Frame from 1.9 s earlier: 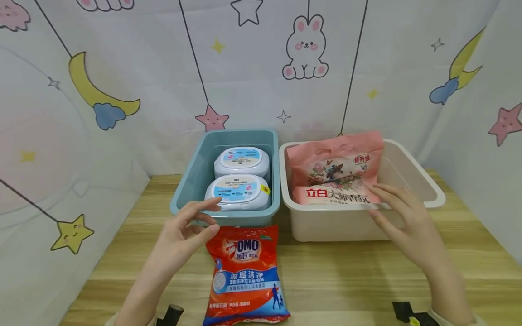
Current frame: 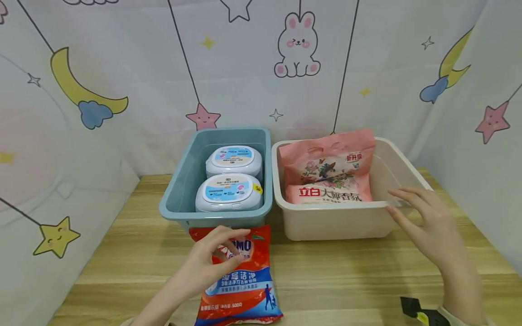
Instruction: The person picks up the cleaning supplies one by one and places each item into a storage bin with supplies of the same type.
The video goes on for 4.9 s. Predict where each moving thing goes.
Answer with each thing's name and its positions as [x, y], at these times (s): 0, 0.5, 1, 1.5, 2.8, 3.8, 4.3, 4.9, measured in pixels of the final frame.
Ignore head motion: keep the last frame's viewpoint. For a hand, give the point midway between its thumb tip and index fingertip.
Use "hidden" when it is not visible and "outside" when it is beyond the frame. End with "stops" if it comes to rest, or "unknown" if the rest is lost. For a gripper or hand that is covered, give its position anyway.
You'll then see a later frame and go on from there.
left hand: [244, 243] [244, 248] [245, 256] [245, 263] [251, 290] [254, 299] [254, 300] [258, 302]

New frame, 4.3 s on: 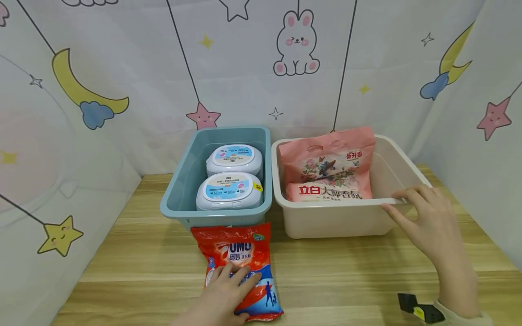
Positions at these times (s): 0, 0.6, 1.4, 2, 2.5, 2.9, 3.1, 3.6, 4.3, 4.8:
red and blue OMO detergent bag: [238, 272] [238, 272] [237, 274] [238, 276] [245, 278] [253, 279] [256, 280] [265, 279] [274, 278] [279, 276]
left hand: [254, 297] [258, 300] [258, 299] [262, 302] [267, 309] [271, 313] [273, 314] [279, 314] [286, 317] [292, 315]

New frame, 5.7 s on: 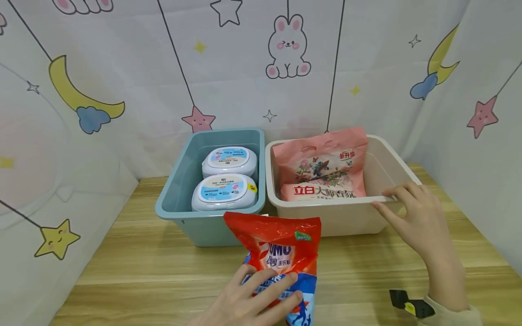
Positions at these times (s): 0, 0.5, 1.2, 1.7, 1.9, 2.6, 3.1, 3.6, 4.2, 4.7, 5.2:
red and blue OMO detergent bag: [278, 272] [283, 267] [291, 257] [294, 249] [294, 245] [298, 233] [301, 223] [303, 205] [303, 188] [303, 179] [306, 171]
left hand: [292, 312] [297, 308] [305, 303] [309, 296] [308, 285] [313, 271] [315, 255] [317, 234] [317, 215] [317, 202] [320, 192]

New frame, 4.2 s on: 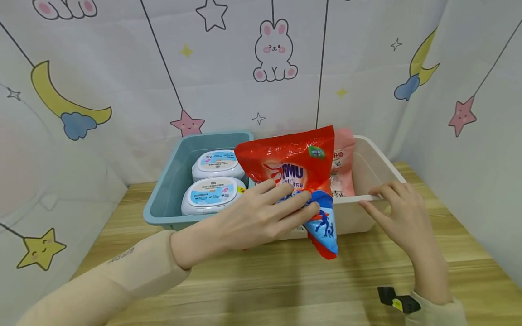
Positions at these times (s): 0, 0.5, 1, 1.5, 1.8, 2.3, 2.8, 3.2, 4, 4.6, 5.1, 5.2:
red and blue OMO detergent bag: [290, 188] [290, 180] [293, 172] [294, 164] [293, 161] [295, 159] [294, 161] [295, 164] [293, 176] stops
left hand: [303, 215] [303, 202] [307, 192] [308, 184] [310, 180] [313, 178] [315, 169] [316, 172] [308, 187] [308, 193] stops

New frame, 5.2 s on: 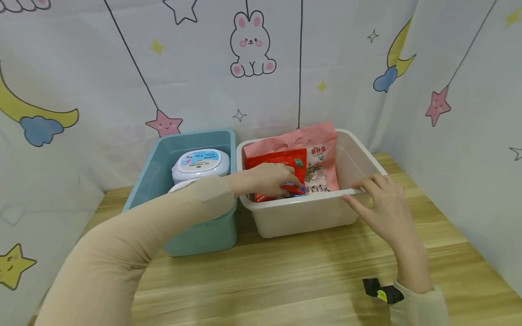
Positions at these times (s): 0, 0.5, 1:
left hand: [290, 192] [284, 184] [277, 180]

